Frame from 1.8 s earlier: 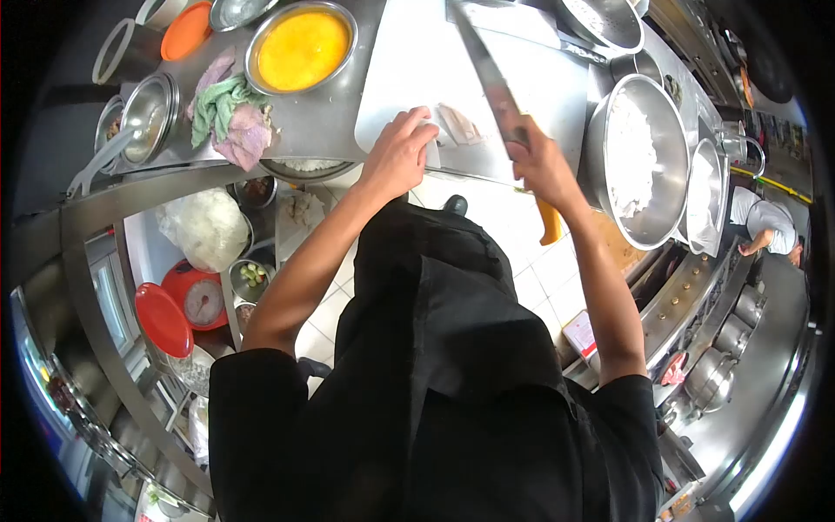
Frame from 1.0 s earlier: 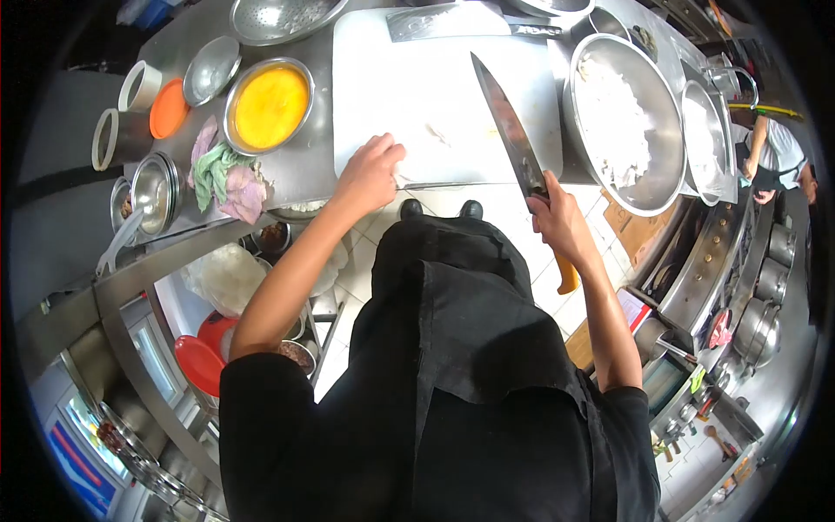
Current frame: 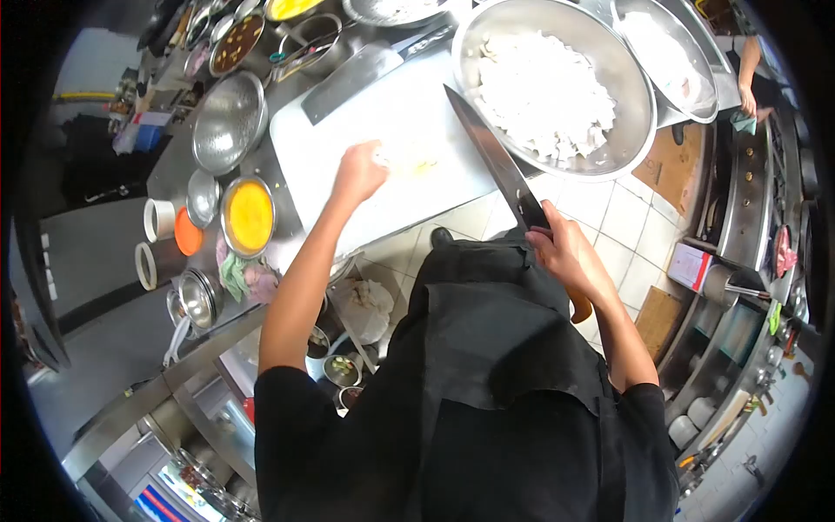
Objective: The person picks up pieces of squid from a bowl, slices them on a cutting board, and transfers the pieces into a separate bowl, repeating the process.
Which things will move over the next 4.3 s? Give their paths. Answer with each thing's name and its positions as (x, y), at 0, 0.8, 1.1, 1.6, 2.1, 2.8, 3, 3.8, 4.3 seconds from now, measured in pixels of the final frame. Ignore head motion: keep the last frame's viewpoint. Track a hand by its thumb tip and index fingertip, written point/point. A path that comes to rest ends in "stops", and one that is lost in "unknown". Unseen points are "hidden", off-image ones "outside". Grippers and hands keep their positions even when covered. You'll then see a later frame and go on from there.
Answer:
long knife with yellow handle: (519, 196) (669, 172) (668, 157) (678, 207) (684, 204) (473, 197) (454, 198) (423, 186) (415, 193)
white squid piece: (381, 157) (346, 182) (481, 64) hidden hidden hidden hidden hidden hidden
white squid piece: hidden hidden hidden (646, 81) outside (366, 186) (373, 187) (370, 192) (365, 198)
left hand: (381, 162)/(386, 149) (351, 177)/(345, 170) (489, 69)/(479, 47) (649, 86)/(651, 77) (642, 7)/(618, 2) (363, 186)/(354, 174) (371, 179)/(364, 170) (366, 190)/(359, 180) (359, 199)/(351, 190)
right hand: (538, 228)/(543, 213) (678, 205)/(676, 184) (681, 191)/(679, 174) (687, 246)/(692, 235) (691, 235)/(692, 210) (507, 215)/(497, 197) (487, 214)/(474, 196) (441, 193)/(432, 179) (438, 202)/(428, 187)

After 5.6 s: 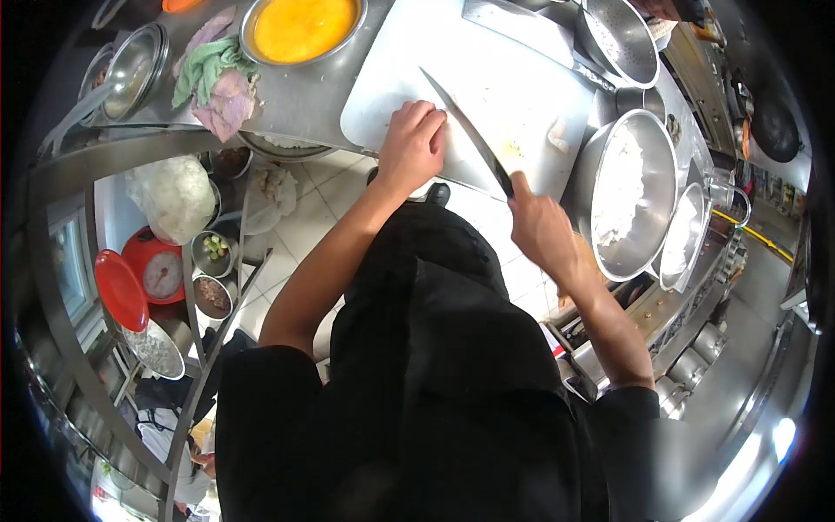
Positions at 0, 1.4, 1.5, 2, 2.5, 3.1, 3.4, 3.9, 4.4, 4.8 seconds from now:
long knife with yellow handle: (500, 174) (589, 207) (604, 212) (656, 239) (656, 299) (639, 326) (660, 316) (645, 277) (530, 192) (477, 122)
white squid piece: (450, 138) (485, 103) (483, 112) (618, 165) hidden hidden hidden hidden hidden hidden
white squid piece: hidden hidden hidden hidden hidden (667, 221) (700, 215) (536, 100) (457, 119) (458, 122)
left hand: (437, 128)/(443, 117) (466, 127)/(481, 112) (467, 120)/(474, 106) (605, 168)/(611, 150) (702, 228)/(705, 222) (669, 218)/(665, 218) (716, 203)/(712, 207) (554, 106)/(554, 79) (456, 123)/(462, 108) (453, 122)/(458, 104)
right hand: (514, 200)/(519, 183) (578, 245)/(591, 221) (586, 238)/(595, 217) (647, 251)/(657, 230) (647, 318)/(652, 314) (632, 346)/(635, 340) (651, 335)/(656, 323) (637, 308)/(642, 287) (542, 222)/(549, 206) (495, 151)/(497, 132)

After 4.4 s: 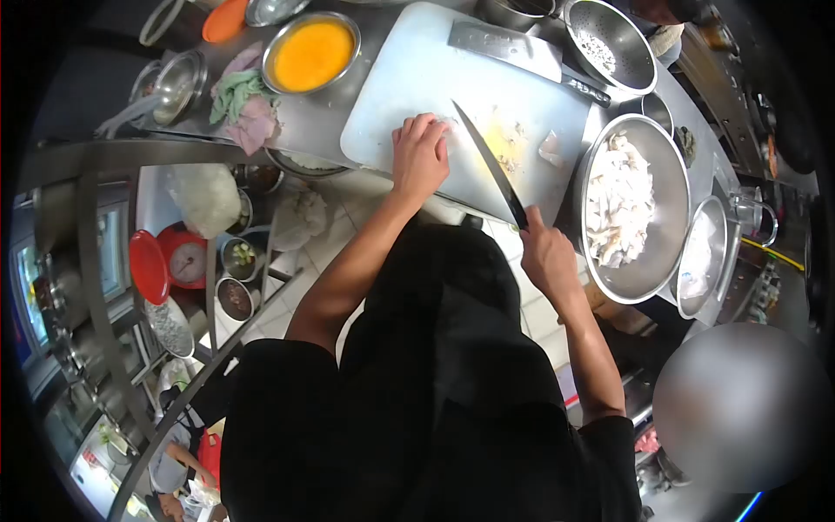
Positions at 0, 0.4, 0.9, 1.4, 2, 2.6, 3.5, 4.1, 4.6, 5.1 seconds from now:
long knife with yellow handle: (513, 202) (463, 139) (490, 178) (477, 134) (440, 140) (425, 145) (621, 239) (680, 312) (647, 338) (650, 375)
white squid piece: (441, 136) (442, 139) (437, 141) (422, 146) (428, 154) (434, 143) (482, 126) (574, 117) hidden hidden
left hand: (441, 140)/(444, 125) (439, 139)/(441, 122) (431, 142)/(431, 130) (418, 153)/(414, 140) (415, 151)/(417, 140) (419, 169)/(421, 152) (459, 139)/(482, 132) (577, 140)/(590, 115) (594, 127)/(597, 129) (686, 249)/(692, 248)
right hand: (526, 232)/(533, 216) (480, 166)/(482, 147) (506, 201)/(505, 182) (493, 159)/(493, 145) (458, 161)/(460, 143) (445, 170)/(446, 155) (612, 255)/(616, 243) (668, 331)/(671, 317) (637, 362)/(643, 355) (642, 391)/(643, 382)

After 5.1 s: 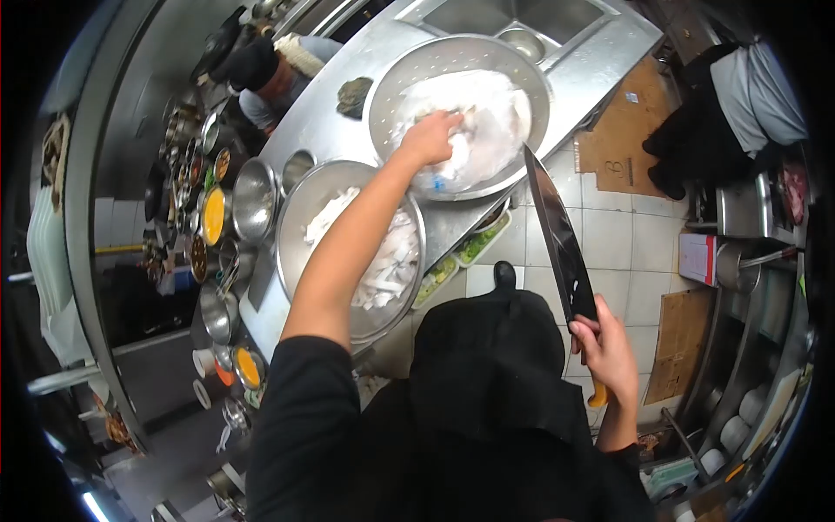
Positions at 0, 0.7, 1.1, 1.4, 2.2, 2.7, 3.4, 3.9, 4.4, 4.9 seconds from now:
long knife with yellow handle: (574, 284) (583, 283) (442, 257) (338, 316) (309, 366) (284, 342) (287, 341) (303, 376) (285, 359) (285, 352)
white squid piece: (454, 136) (414, 124) (240, 261) (256, 363) (284, 355) (283, 356) (283, 358) (285, 360) stops
left hand: (442, 137)/(450, 118) (400, 104)/(400, 104) (223, 268)/(230, 262) (242, 363)/(246, 358) (283, 353)/(277, 347) (280, 355)/(275, 351) (279, 356)/(273, 352) (283, 360)/(276, 355) (280, 365)/(274, 361) (280, 365)/(274, 361)
right hand: (574, 322)/(581, 299) (577, 324)/(579, 303) (462, 300)/(455, 278) (363, 348)/(351, 316) (321, 377)/(313, 368) (295, 349)/(289, 343) (297, 347)/(290, 339) (314, 392)/(305, 378) (296, 373)/(289, 363) (294, 359)/(288, 352)

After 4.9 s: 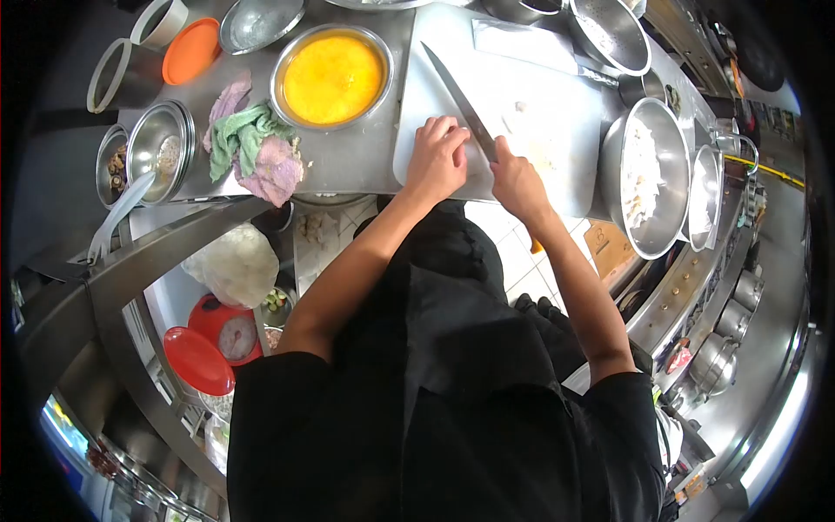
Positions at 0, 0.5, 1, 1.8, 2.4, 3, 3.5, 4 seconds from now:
long knife with yellow handle: (484, 140) (516, 223) (487, 140) (469, 160) (505, 228) (584, 171) (602, 219) (668, 256)
white squid piece: (471, 151) (465, 155) (458, 154) (470, 150) (461, 153) (469, 140) (523, 125) (542, 136)
left hand: (458, 146)/(466, 133) (452, 150)/(459, 137) (450, 152)/(457, 136) (441, 154)/(450, 141) (434, 157)/(440, 144) (436, 153)/(446, 145) (496, 135)/(529, 118) (538, 116)/(545, 111)
right hand: (499, 165)/(502, 150) (525, 254)/(532, 236) (496, 166)/(504, 146) (481, 190)/(487, 172) (516, 248)/(518, 232) (579, 192)/(584, 177) (598, 244)/(604, 224) (664, 277)/(666, 260)

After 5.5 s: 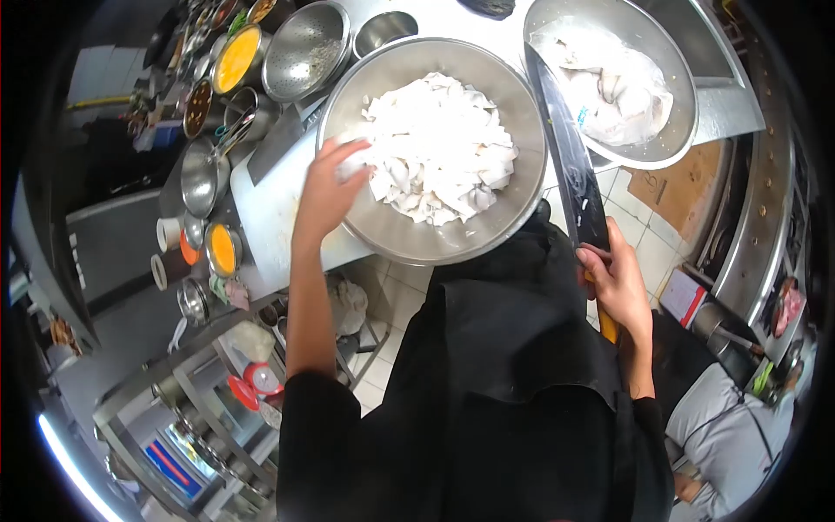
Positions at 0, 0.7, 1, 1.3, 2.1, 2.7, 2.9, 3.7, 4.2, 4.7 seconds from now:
long knife with yellow handle: (584, 209) (634, 204) (659, 202) (663, 214) (708, 218) (700, 210) (688, 194) (363, 269) (335, 255) (308, 245)
large white squid piece: hidden hidden hidden hidden (585, 102) (574, 87) (511, 37) (282, 237) (291, 230) (273, 243)
left hand: (343, 165)/(345, 148) (289, 201)/(286, 192) (296, 178)/(286, 171) (321, 222)/(319, 216) (593, 95)/(584, 89) (577, 63)/(570, 53) (503, 52)/(482, 22) (267, 238)/(254, 228) (274, 223)/(272, 215) (252, 226)/(253, 222)
right hand: (580, 251)/(588, 217) (653, 246)/(657, 227) (665, 243)/(672, 205) (665, 246)/(672, 206) (704, 250)/(705, 228) (698, 244)/(698, 221) (686, 227)/(684, 203) (373, 305)/(376, 277) (337, 269)/(338, 254) (306, 253)/(304, 241)

